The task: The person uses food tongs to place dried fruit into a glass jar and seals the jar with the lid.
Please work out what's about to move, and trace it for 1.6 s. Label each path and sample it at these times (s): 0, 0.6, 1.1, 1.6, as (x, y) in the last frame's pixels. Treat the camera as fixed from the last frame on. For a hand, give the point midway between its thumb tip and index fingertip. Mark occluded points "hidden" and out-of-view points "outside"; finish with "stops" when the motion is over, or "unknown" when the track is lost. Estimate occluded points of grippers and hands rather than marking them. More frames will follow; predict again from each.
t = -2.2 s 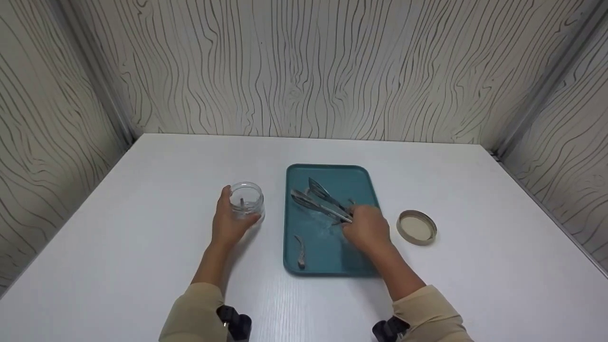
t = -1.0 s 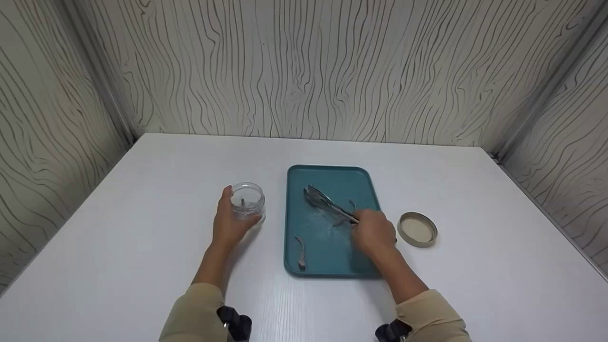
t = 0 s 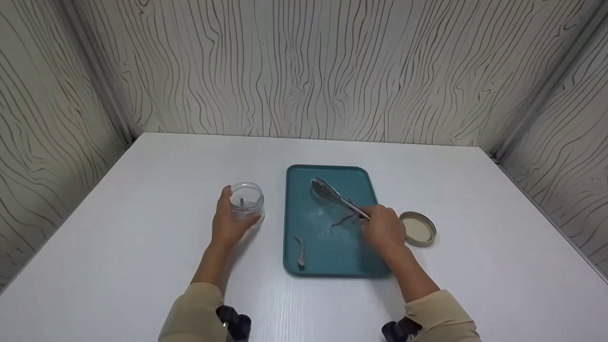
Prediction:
metal food tongs: (346, 202) (343, 190) (322, 182) (302, 181)
short curved dried fruit strip: hidden (309, 168) (287, 160) (262, 174)
right hand: (369, 225) (368, 214) (350, 208) (330, 206)

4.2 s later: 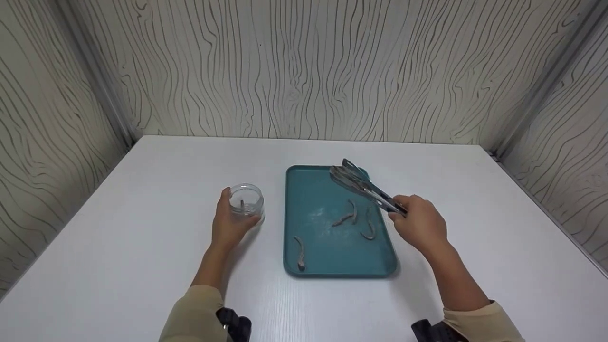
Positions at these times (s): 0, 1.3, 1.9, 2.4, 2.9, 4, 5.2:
metal food tongs: (371, 190) (382, 215) (382, 215) (382, 211) (377, 199) (312, 177) (273, 191)
bent dried fruit strip: (354, 210) (354, 210) (357, 213) (358, 208) (348, 193) (283, 169) (248, 188)
right hand: (399, 217) (408, 237) (408, 238) (409, 235) (404, 224) (338, 200) (301, 218)

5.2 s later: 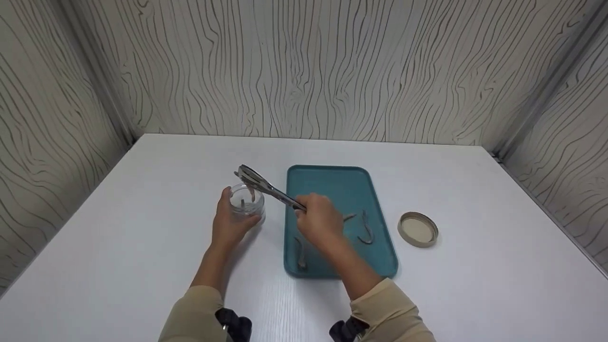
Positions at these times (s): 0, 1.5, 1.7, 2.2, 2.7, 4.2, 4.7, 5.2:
metal food tongs: (274, 191) (283, 196) (293, 193) (334, 186) (371, 193) (402, 237) stops
bent dried fruit strip: (249, 187) (243, 201) stops
right hand: (301, 218) (313, 223) (323, 219) (363, 212) (401, 222) (432, 263) stops

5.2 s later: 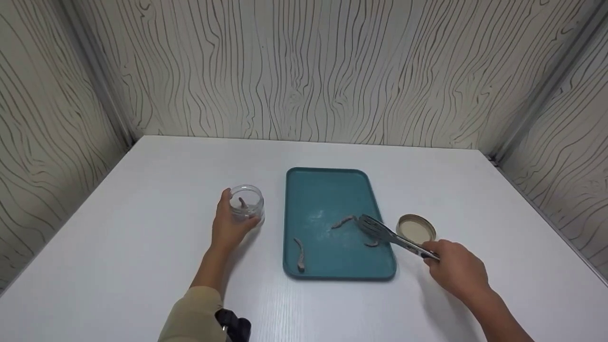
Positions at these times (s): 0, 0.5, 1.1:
metal food tongs: (400, 240) (402, 233) (387, 198)
long hooked dried fruit strip: (369, 234) (368, 225) (358, 188)
right hand: (431, 264) (431, 256) (418, 226)

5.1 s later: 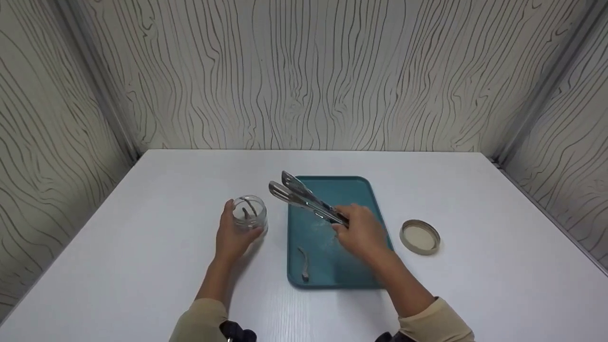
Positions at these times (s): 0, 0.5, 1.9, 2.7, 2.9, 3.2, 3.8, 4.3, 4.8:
metal food tongs: (313, 202) (352, 205) (385, 231) (384, 232) (384, 232) (385, 235) (385, 237) (386, 238) (381, 221)
wavy reddish dried fruit strip: (348, 230) (348, 230) (348, 230) (348, 230) (348, 230) (348, 230) (339, 235) (339, 233) (331, 212)
right hand: (339, 226) (380, 227) (413, 248) (413, 249) (413, 250) (414, 253) (417, 257) (420, 259) (415, 242)

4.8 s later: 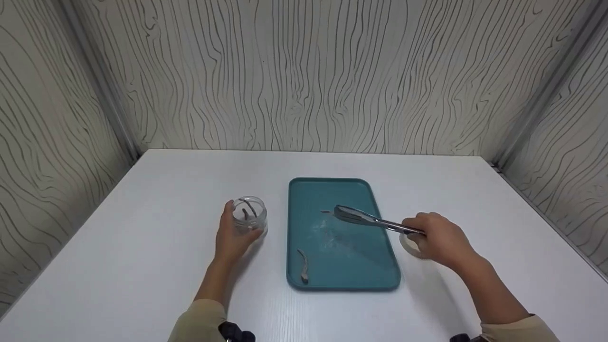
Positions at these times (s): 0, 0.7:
metal food tongs: (381, 223) (339, 199)
wavy reddish dried fruit strip: (333, 213) (288, 187)
right hand: (415, 245) (371, 221)

